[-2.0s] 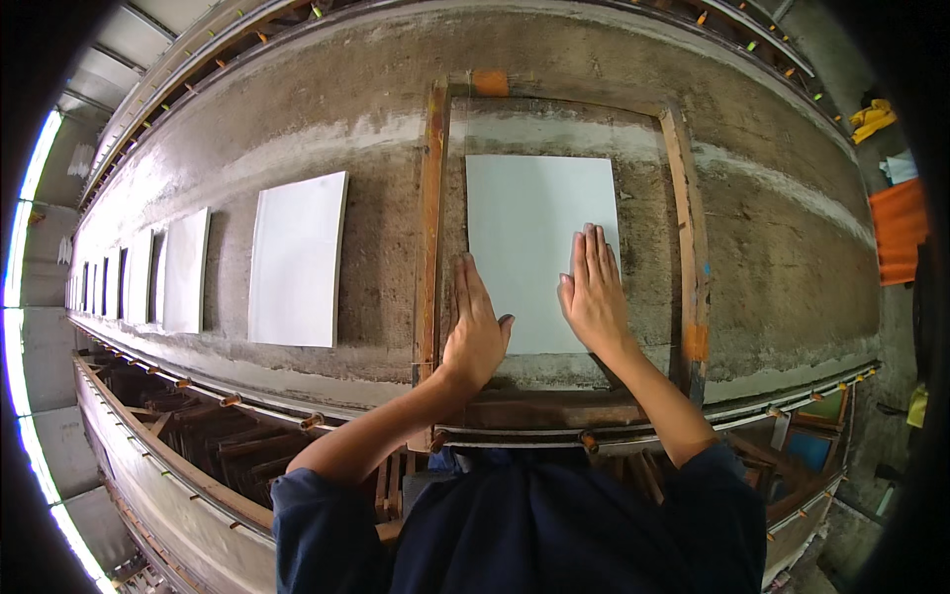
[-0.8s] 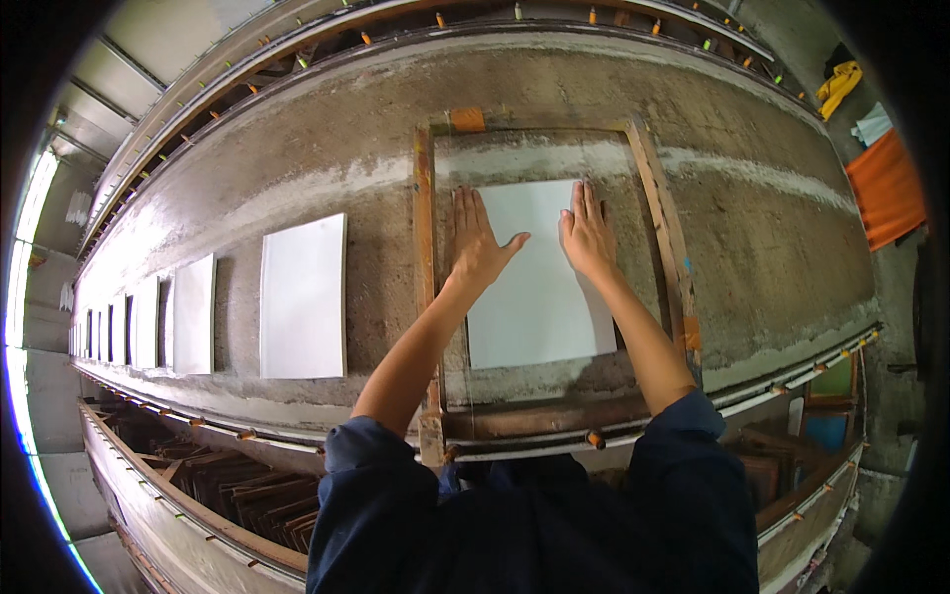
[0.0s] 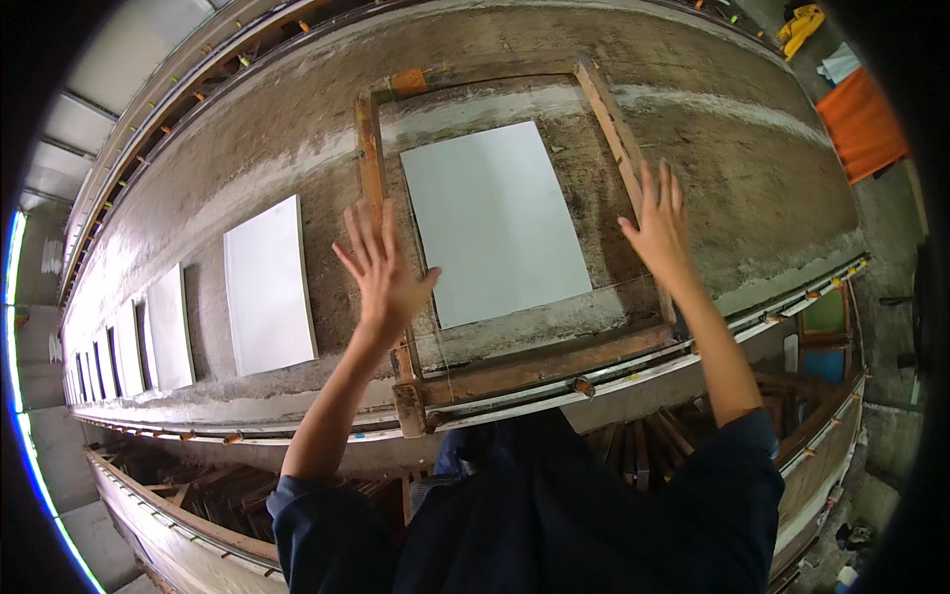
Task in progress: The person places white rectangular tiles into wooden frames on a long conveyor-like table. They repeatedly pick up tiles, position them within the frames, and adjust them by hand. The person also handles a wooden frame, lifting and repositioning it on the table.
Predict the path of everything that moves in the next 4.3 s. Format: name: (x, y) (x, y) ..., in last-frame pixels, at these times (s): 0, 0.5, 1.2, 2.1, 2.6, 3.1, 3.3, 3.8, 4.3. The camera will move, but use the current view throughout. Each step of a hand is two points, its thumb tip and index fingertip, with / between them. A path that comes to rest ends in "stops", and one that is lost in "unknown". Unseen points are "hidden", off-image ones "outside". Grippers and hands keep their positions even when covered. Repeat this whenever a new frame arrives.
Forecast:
wooden frame: (512, 223) (542, 197) (648, 169) (662, 204) (666, 190) (660, 193) (667, 193) (667, 188) (635, 182)
left hand: (422, 265)/(388, 205) (400, 189)/(390, 118) (590, 191)/(556, 145) (594, 217)/(567, 170) (608, 219)/(584, 161) (606, 221)/(577, 166) (616, 213)/(596, 154) (608, 211)/(590, 160) (561, 218)/(542, 168)
right hand: (626, 214)/(647, 161) (664, 190)/(666, 132) (735, 189)/(743, 150) (751, 210)/(757, 171) (757, 214)/(755, 178) (743, 201)/(747, 158) (744, 196)/(753, 152) (749, 194)/(755, 147) (726, 189)/(735, 149)

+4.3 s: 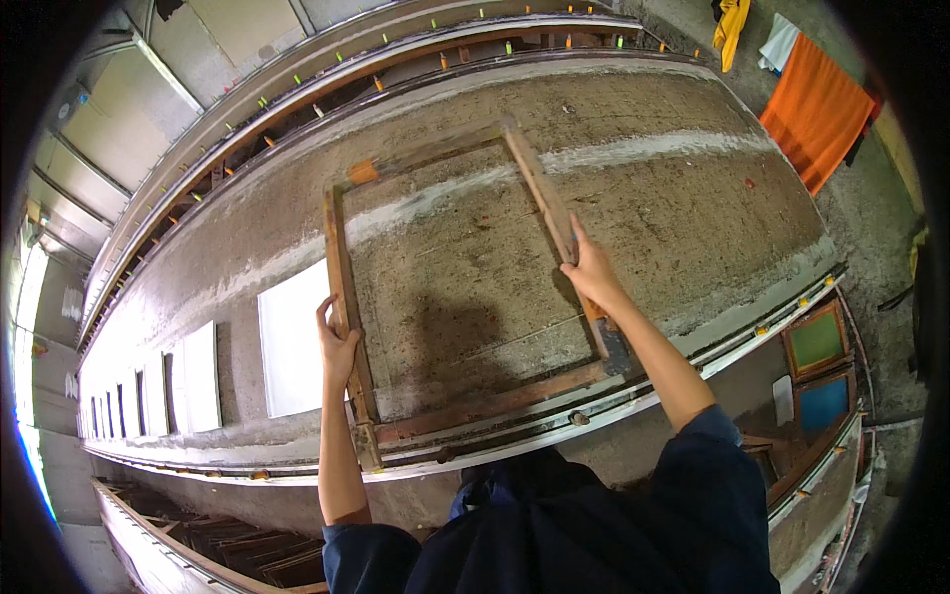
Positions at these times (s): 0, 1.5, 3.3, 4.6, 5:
wooden frame: (463, 282) (517, 281) (518, 275) (515, 286) (490, 271)
left hand: (358, 336)/(339, 297) (413, 339)/(392, 303) (417, 329)/(404, 294) (437, 349)/(414, 313) (355, 397)/(341, 366)
right hand: (563, 267)/(575, 214) (614, 264)/(620, 220) (631, 280)/(645, 237) (629, 283)/(642, 246) (493, 354)/(497, 315)

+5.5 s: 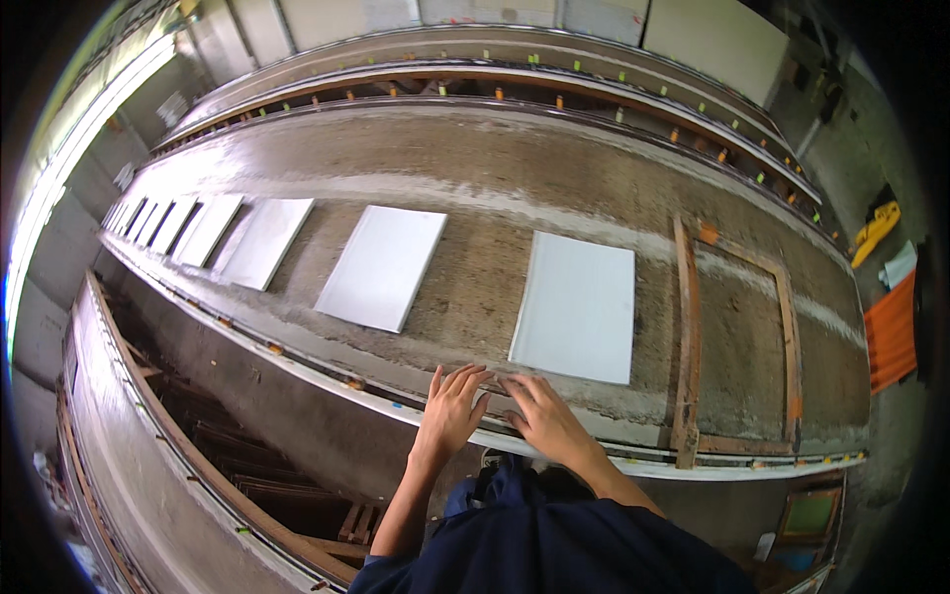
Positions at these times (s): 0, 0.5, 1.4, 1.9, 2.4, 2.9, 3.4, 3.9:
left hand: (486, 398)/(489, 372) (404, 414)/(401, 387) (307, 335)/(311, 323) (283, 325)/(290, 307) (211, 306)/(219, 286) (194, 306)/(196, 295) (166, 279)/(166, 271) (157, 284)/(158, 277)
right hand: (511, 415)/(508, 380) (455, 417)/(433, 391) (328, 356)/(332, 333) (298, 340)/(302, 318) (221, 302)/(222, 283) (197, 305)/(191, 287) (168, 284)/(164, 269) (164, 279)/(163, 271)

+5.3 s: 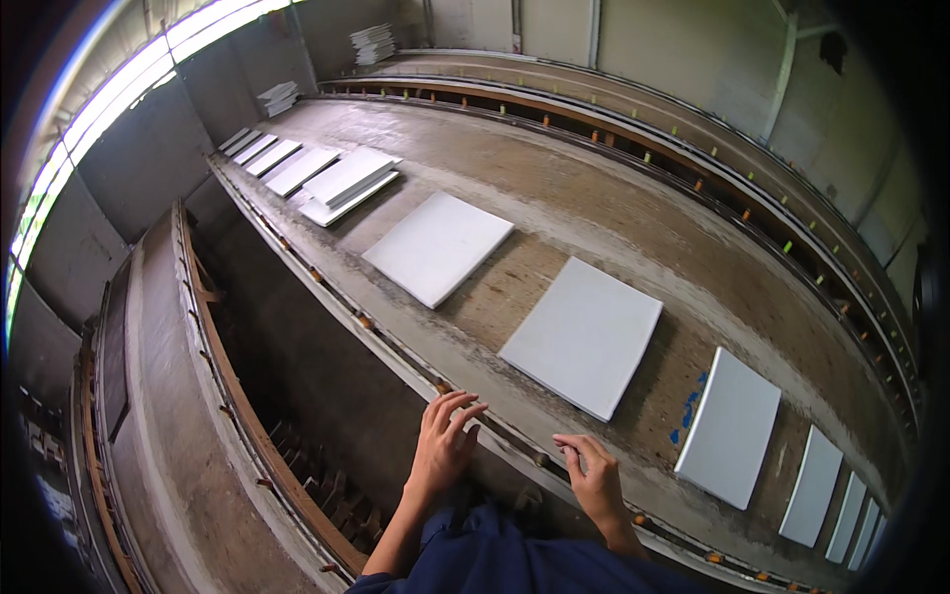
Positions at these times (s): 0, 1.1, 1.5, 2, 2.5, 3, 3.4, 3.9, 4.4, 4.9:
stack of white tiles: (350, 175) (350, 175) (350, 175) (358, 187) (352, 177) (381, 190) (511, 268) (629, 394) (665, 375) (728, 408)
left hand: (474, 428)/(483, 404) (298, 249)/(307, 242) (322, 203)/(327, 208) (341, 202)/(339, 217) (340, 198)/(335, 207) (357, 211)/(371, 219) (445, 285)/(453, 277) (546, 392)/(548, 367) (588, 396)/(584, 376) (656, 453)/(651, 411)
right hand: (566, 450)/(560, 438) (376, 246)/(368, 243) (351, 209)/(361, 200) (354, 223)/(380, 199) (356, 224)/(378, 195) (377, 215)/(430, 206) (505, 348)/(571, 331) (624, 467)/(668, 473) (680, 444)/(714, 437) (736, 465)/(764, 448)

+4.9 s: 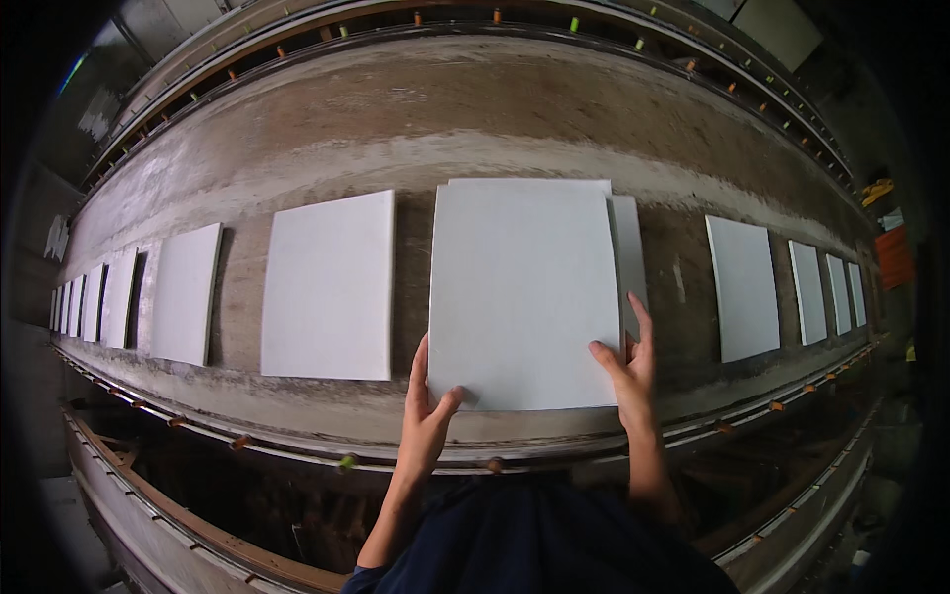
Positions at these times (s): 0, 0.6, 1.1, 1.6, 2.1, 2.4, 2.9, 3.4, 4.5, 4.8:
stack of white tiles: (524, 294) (763, 323) (787, 317) (808, 303) (827, 309) (847, 316) (858, 317) (856, 300) stops
left hand: (462, 390)/(433, 335) (712, 384)/(694, 336) (755, 368)/(743, 325) (790, 349)/(775, 317) (818, 352)/(810, 325) (838, 352)/(832, 328) (850, 340)/(846, 320) (854, 326)/(848, 307) (870, 309)/(870, 299) (865, 304)/(867, 296)
right hand: (594, 345)/(633, 296) (775, 363)/(786, 340) (795, 351)/(806, 332) (816, 331)/(820, 312) (834, 331)/(833, 314) (852, 337)/(852, 323) (863, 336)/(864, 325) (860, 313)/(863, 302) (879, 295)/(878, 290) (870, 290)/(868, 285)

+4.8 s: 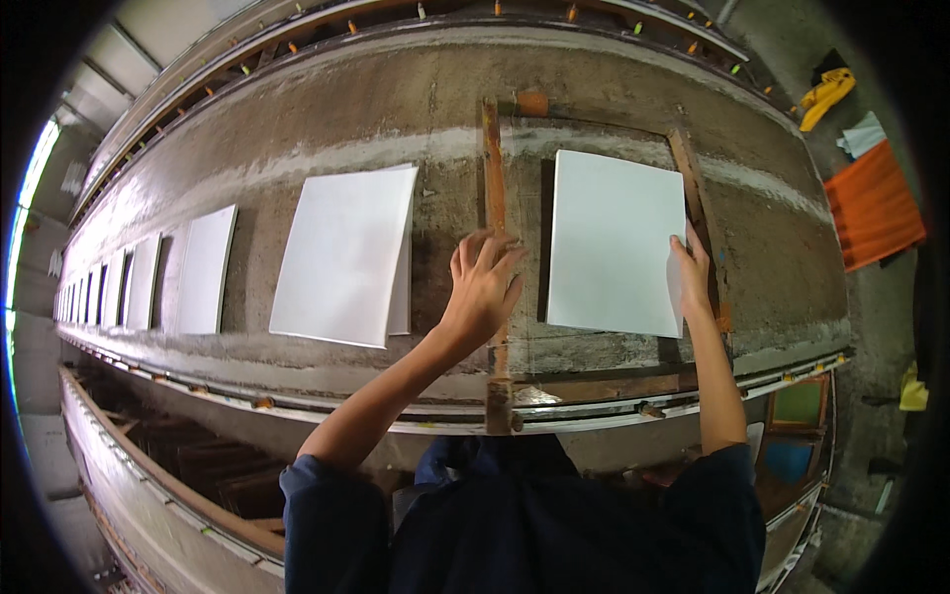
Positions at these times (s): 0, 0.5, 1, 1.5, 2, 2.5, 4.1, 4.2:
white rectangular tile: (617, 244) (593, 250) (588, 255) (589, 257) (585, 256) (581, 252) (587, 261) (587, 261)
left hand: (514, 278)/(519, 247) (523, 263)/(511, 253) (524, 272)/(518, 259) (518, 274)/(520, 256) (519, 275)/(522, 254) (519, 274)/(519, 258) (577, 220)/(558, 172) (577, 217)/(560, 171)
right hand: (672, 235)/(681, 222) (644, 233)/(651, 218) (639, 239)/(647, 224) (637, 241)/(648, 228) (629, 242)/(644, 227) (627, 238)/(639, 221) (595, 227)/(604, 189) (592, 224)/(598, 186)

